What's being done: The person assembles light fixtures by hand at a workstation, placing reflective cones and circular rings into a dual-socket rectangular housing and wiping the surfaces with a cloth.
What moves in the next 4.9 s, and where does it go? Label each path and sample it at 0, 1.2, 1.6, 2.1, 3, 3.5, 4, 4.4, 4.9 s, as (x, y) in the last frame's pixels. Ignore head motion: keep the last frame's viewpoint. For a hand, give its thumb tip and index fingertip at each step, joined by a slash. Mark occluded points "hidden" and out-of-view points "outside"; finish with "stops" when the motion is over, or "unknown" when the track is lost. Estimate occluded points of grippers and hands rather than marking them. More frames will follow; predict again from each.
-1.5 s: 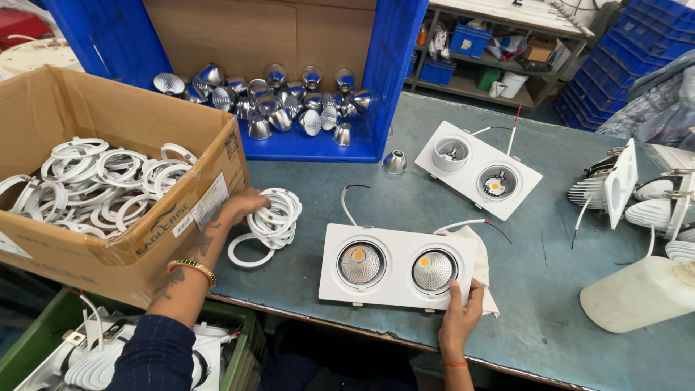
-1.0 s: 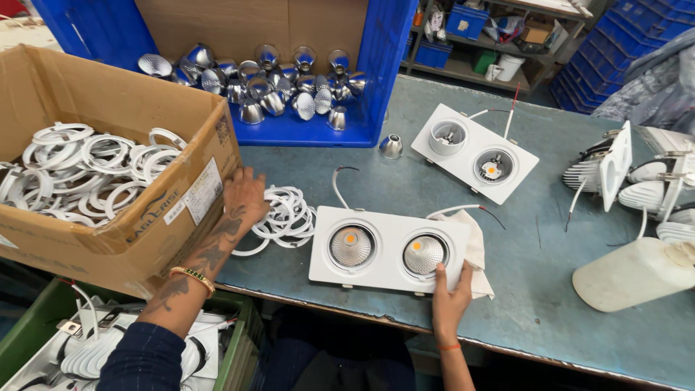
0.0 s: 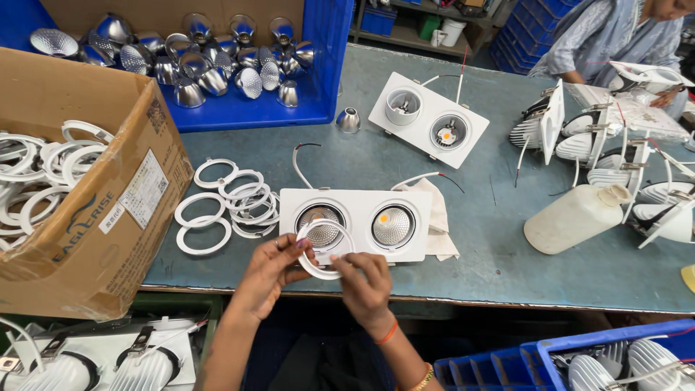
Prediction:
white dual-socket light housing: (355, 226) (355, 226) (355, 226) (361, 227) (362, 219) (365, 222) (363, 202) stops
white plastic retaining ring: (325, 249) (326, 230) (323, 230) (327, 229) (328, 227) (328, 226) (325, 204) stops
left hand: (302, 241)/(308, 244) (301, 235)/(298, 224) (304, 236)/(299, 229) (314, 238)/(287, 215) (313, 236)/(293, 217) (311, 230)/(287, 215) (296, 197)/(285, 204) (294, 206)/(288, 203) (293, 176)/(272, 165)
right hand: (346, 268)/(338, 251) (343, 231)/(345, 212) (344, 234)/(345, 212) (349, 234)/(361, 186) (344, 227)/(357, 191) (343, 224)/(355, 191) (337, 189)/(332, 170) (326, 203)/(332, 168) (326, 200)/(330, 171)

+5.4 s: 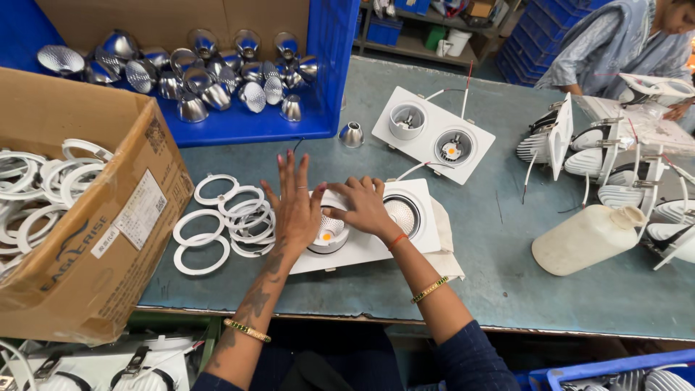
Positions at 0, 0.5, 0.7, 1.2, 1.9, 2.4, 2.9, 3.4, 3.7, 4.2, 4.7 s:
white dual-socket light housing: (364, 225) (361, 225) (364, 225) (361, 227) (358, 225) (359, 227) (363, 233) (368, 234) (365, 231) (356, 239) (359, 239)
white plastic retaining ring: (328, 223) (324, 221) (328, 223) (326, 223) (324, 225) (323, 229) (330, 231) (332, 230) (328, 228) (317, 235) (320, 233)
left hand: (323, 183)/(302, 153) (294, 168)/(276, 151) (305, 188)/(292, 174) (310, 154)/(294, 126) (314, 222)/(284, 208) (318, 226)/(293, 209) (326, 229)/(301, 205) (319, 251)/(304, 245) (313, 248)/(297, 241) (234, 236)/(232, 233) (233, 216)/(240, 211)
right hand: (324, 215)/(329, 189) (315, 228)/(333, 190) (316, 230)/(330, 193) (323, 221)/(330, 194) (327, 202)/(326, 187) (306, 176)/(307, 133) (407, 218)/(438, 194) (413, 256)/(423, 245) (410, 258)/(421, 248) (426, 261)/(425, 256) (425, 263)/(424, 259)

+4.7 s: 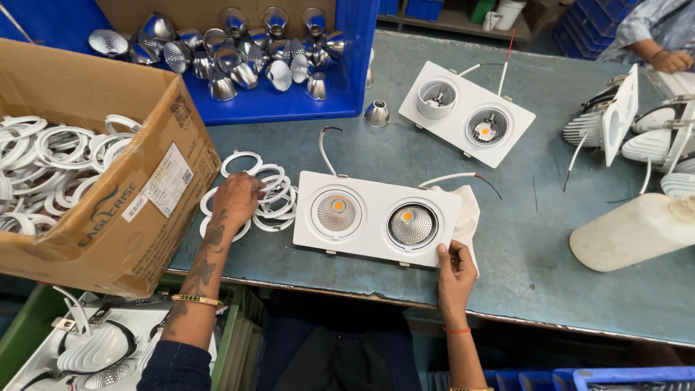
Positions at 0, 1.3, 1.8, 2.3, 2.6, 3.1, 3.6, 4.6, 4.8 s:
white plastic retaining ring: hidden (413, 249) (406, 237) (415, 234) (416, 240) (415, 232) stops
left hand: (256, 192)/(263, 187) (394, 256)/(394, 231) (387, 240)/(390, 224) (397, 232)/(402, 218) (403, 233)/(410, 216) (394, 233)/(400, 208) (398, 234)/(395, 210) (393, 228)/(388, 232) (393, 227)/(389, 233)
right hand: (442, 246)/(443, 242) (426, 258)/(431, 241) (426, 250)/(429, 241) (436, 243)/(442, 232) (434, 244)/(440, 234) (432, 241)/(439, 234) (434, 236)/(442, 225) (437, 224)/(442, 223) (436, 223)/(443, 223)

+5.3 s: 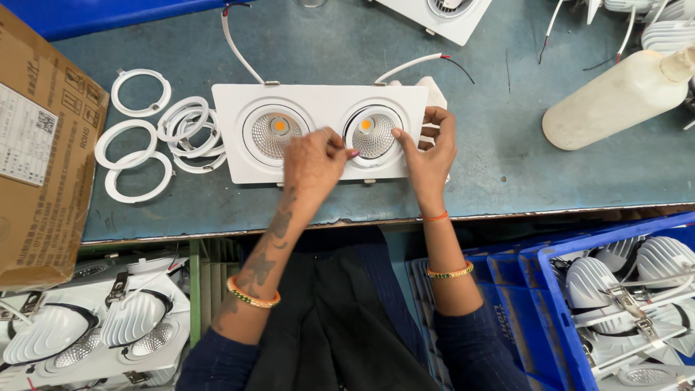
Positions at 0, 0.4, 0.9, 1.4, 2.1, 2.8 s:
left hand: (356, 148)/(340, 144) (349, 152)/(347, 148) (350, 144)/(348, 145) (358, 150)/(326, 81) (362, 136)/(346, 90) (357, 143)/(346, 91)
right hand: (393, 129)/(423, 110) (391, 138)/(405, 121) (390, 142)/(403, 126) (395, 140)/(421, 123) (398, 137)/(414, 130) (396, 135)/(414, 111)

